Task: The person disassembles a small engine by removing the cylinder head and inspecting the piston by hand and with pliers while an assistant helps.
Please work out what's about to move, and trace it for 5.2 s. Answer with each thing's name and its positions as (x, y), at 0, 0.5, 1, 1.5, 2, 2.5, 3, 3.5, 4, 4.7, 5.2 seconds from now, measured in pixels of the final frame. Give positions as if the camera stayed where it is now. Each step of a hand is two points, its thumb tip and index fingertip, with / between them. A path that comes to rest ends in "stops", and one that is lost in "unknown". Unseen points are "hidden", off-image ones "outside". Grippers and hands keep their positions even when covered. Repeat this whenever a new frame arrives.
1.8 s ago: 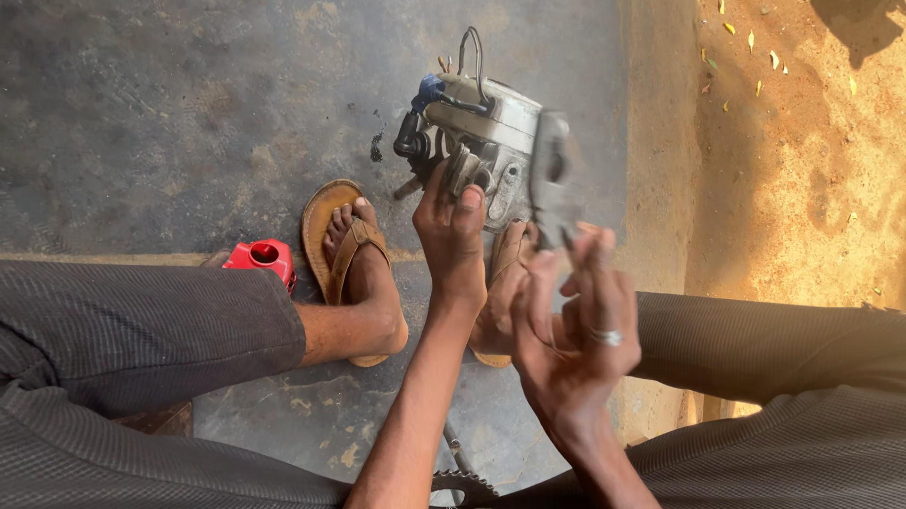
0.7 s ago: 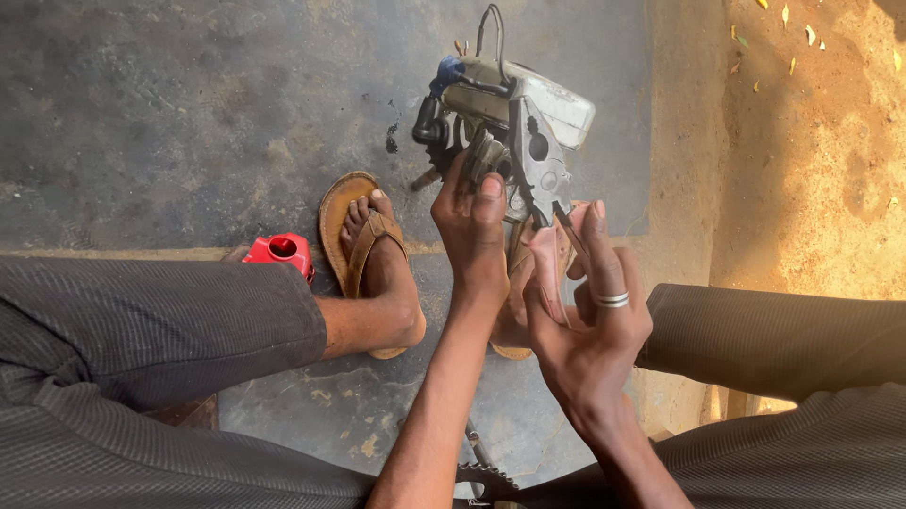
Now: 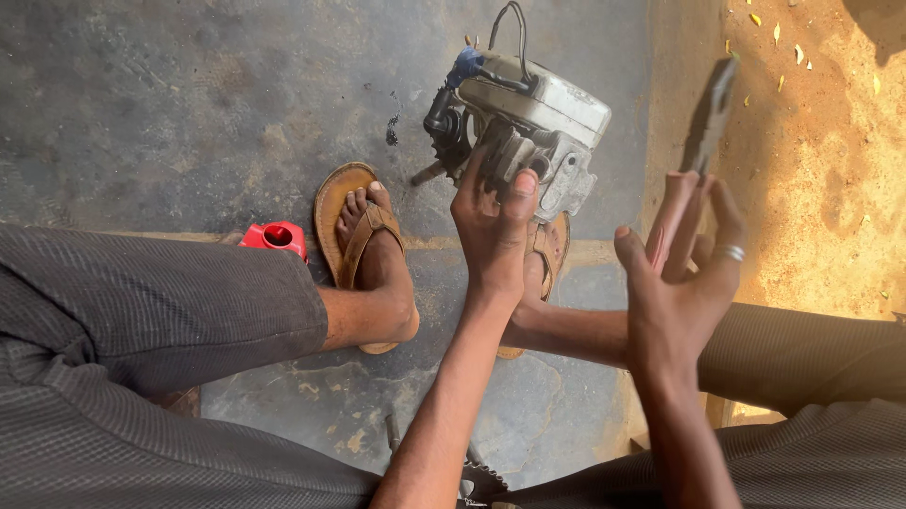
pink-handled pliers: (692, 177) (616, 205) (565, 224) stops
finned metal cylinder head: (545, 173) (544, 183) (548, 182) (558, 192) (524, 203) (540, 215) (588, 222) (589, 221) (583, 217) (586, 216) (571, 213)
small engine with white tank: (512, 113) (514, 116) (517, 107) (534, 119) (497, 139) (495, 143) (512, 134) (514, 134) (517, 141) (520, 137) (510, 140)
left hand: (526, 182)/(520, 146) (509, 163)/(510, 125) (522, 166)/(515, 131) (521, 173)/(534, 148) (462, 168)/(481, 156) (479, 193)/(490, 169) (532, 183)/(540, 160) (532, 191)/(541, 167) (515, 217)/(549, 179) (515, 208)/(551, 173) (503, 215)/(524, 169)
right hand: (626, 237)/(713, 187) (545, 218)/(551, 205) (627, 142)/(633, 107) (546, 240)/(557, 151) (545, 254)/(548, 190) (559, 255)/(582, 190) (577, 256)/(613, 218) (578, 262)/(616, 216) (574, 260)/(610, 208) (575, 257)/(613, 203) (556, 247)/(588, 201)

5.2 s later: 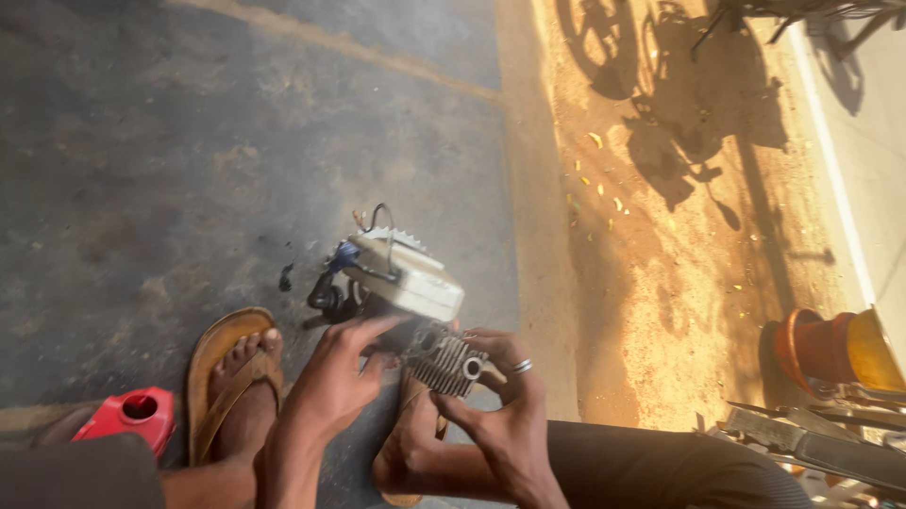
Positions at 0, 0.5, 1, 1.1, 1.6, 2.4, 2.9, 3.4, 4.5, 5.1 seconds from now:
finned metal cylinder head: (447, 361) (436, 366) (446, 380) (446, 384) (477, 372) (464, 361) (474, 349) (477, 342) (472, 342) (448, 342)
small engine with white tank: (391, 286) (375, 294) (376, 288) (370, 290) (388, 286) (386, 287) (384, 280) (383, 276) (380, 274) (391, 270)
left hand: (388, 358)/(406, 311) (390, 360)/(393, 320) (386, 354)/(394, 321) (386, 353)/(395, 325) (388, 351)/(389, 321) (413, 342)/(399, 310) (421, 342)/(408, 310) (428, 339)/(411, 308) (415, 340)/(412, 303) (419, 340)/(414, 310)
right hand: (435, 395)/(462, 347) (429, 392)/(449, 347) (437, 411)/(468, 359) (439, 415)/(471, 360) (465, 399)/(506, 349) (454, 393)/(492, 352) (464, 380)/(499, 342) (467, 376)/(503, 338) (456, 377)/(495, 335) (447, 384)/(466, 334)

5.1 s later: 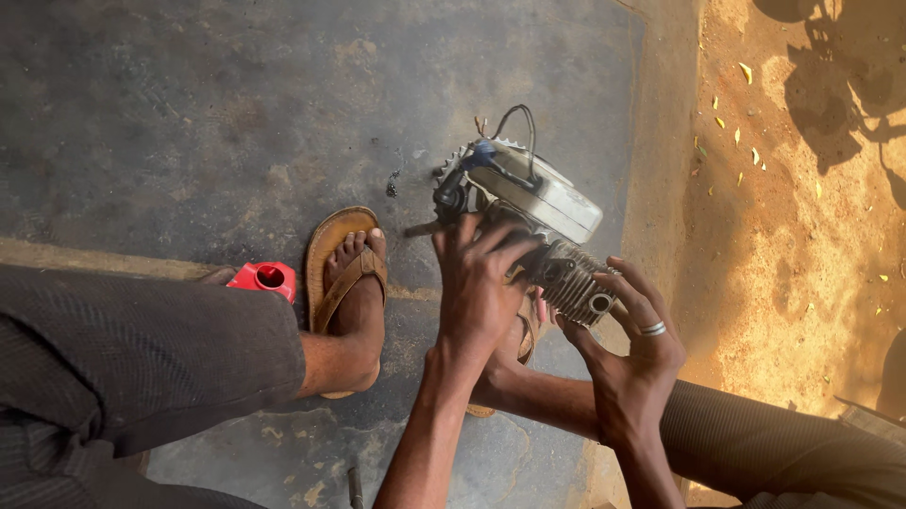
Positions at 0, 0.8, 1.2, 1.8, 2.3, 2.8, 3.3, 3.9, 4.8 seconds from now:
finned metal cylinder head: (573, 281) (564, 284) (571, 286) (586, 291) (617, 296) (615, 280) hidden hidden hidden
small engine with white tank: (518, 201) (520, 204) (527, 206) (529, 207) (543, 200) (533, 196) stops
left hand: (533, 276)/(536, 245) (518, 264)/(545, 248) (512, 270)/(544, 246) (505, 260)/(533, 229) (519, 259)/(548, 219) (528, 262)/(548, 222) (538, 262)/(554, 221) (539, 260)/(558, 217) (545, 266)/(561, 222)
right hand: (564, 322)/(595, 276) (559, 319)/(582, 274) (564, 320)/(590, 274) (585, 327)/(612, 282) (605, 330)/(641, 285) (602, 307)/(646, 278) (442, 337)/(456, 320) (514, 292)/(494, 275) (512, 272)/(482, 259)

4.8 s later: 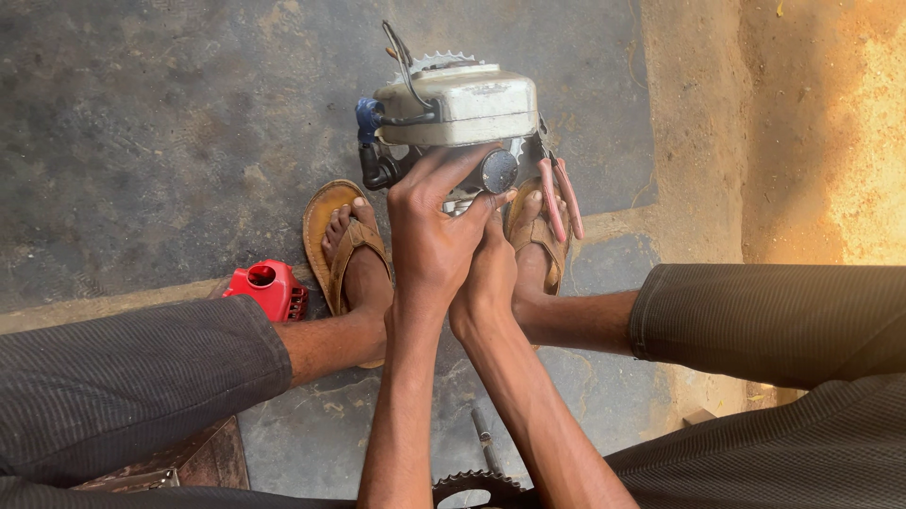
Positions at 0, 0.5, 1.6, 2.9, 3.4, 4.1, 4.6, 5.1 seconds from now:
finned metal cylinder head: hidden hidden (558, 263) (577, 198) (571, 199) (581, 207) (595, 213) (590, 201)
small engine with white tank: (450, 123) (448, 125) (466, 126) (489, 123) (496, 129) (495, 134) (485, 136) (489, 130)
left hand: (496, 193)/(492, 136) (492, 194)/(485, 137) (505, 199)/(511, 138) (517, 178)/(523, 152) (527, 188)/(526, 165) (526, 192)/(523, 172) stops
right hand: (493, 209)/(465, 203) (502, 220)/(483, 228) (550, 307)/(554, 247) (564, 242)/(584, 171) (574, 230)/(577, 173) (585, 243)/(587, 175) (597, 245)/(596, 185) (586, 236)/(589, 173)

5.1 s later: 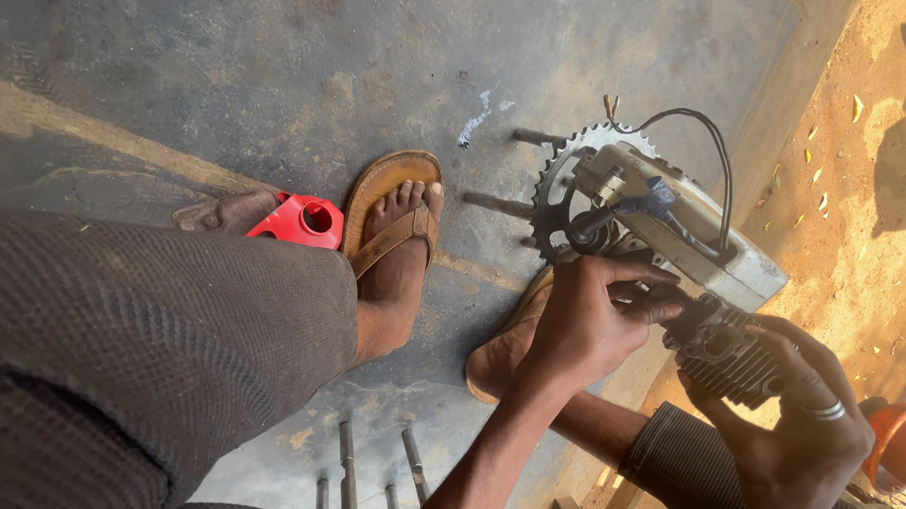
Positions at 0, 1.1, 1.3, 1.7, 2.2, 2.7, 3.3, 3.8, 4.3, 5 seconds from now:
finned metal cylinder head: (723, 351) (727, 347) (723, 345) (730, 351) (726, 337) (743, 329) (724, 320) (731, 324) (732, 330) (725, 335)
right hand: (693, 373)/(744, 331) (694, 366)/(748, 318) (681, 371)/(735, 320) (688, 376)/(758, 321) (676, 367)/(749, 305) (709, 372)/(762, 299) (697, 368)/(731, 295) (700, 370)/(734, 294) (688, 371)/(735, 300) (669, 368)/(742, 303)

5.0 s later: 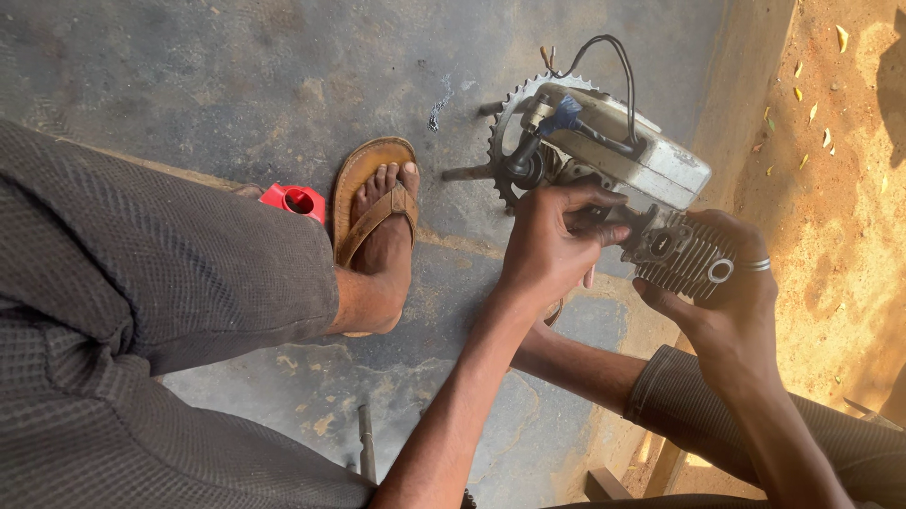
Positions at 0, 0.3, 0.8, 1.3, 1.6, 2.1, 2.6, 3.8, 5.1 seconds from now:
finned metal cylinder head: (681, 253) (679, 258) (678, 260) (672, 264) (654, 277) (660, 273) (662, 268) (670, 270) (673, 271)
left hand: (622, 234)/(626, 208) (623, 231)/(623, 209) (625, 229)/(633, 203) (629, 222)/(637, 193) (628, 221)/(636, 200) (628, 227)/(639, 206) (615, 227)/(635, 201) (627, 229)/(639, 212) (635, 226)/(643, 213)
right hand: (636, 294)/(692, 221) (636, 291)/(695, 221) (638, 291)/(700, 229) (623, 288)/(701, 234) (606, 290)/(694, 265) (614, 284)/(701, 257) (620, 281)/(689, 233) (616, 273)/(702, 241) (615, 268)/(707, 255)

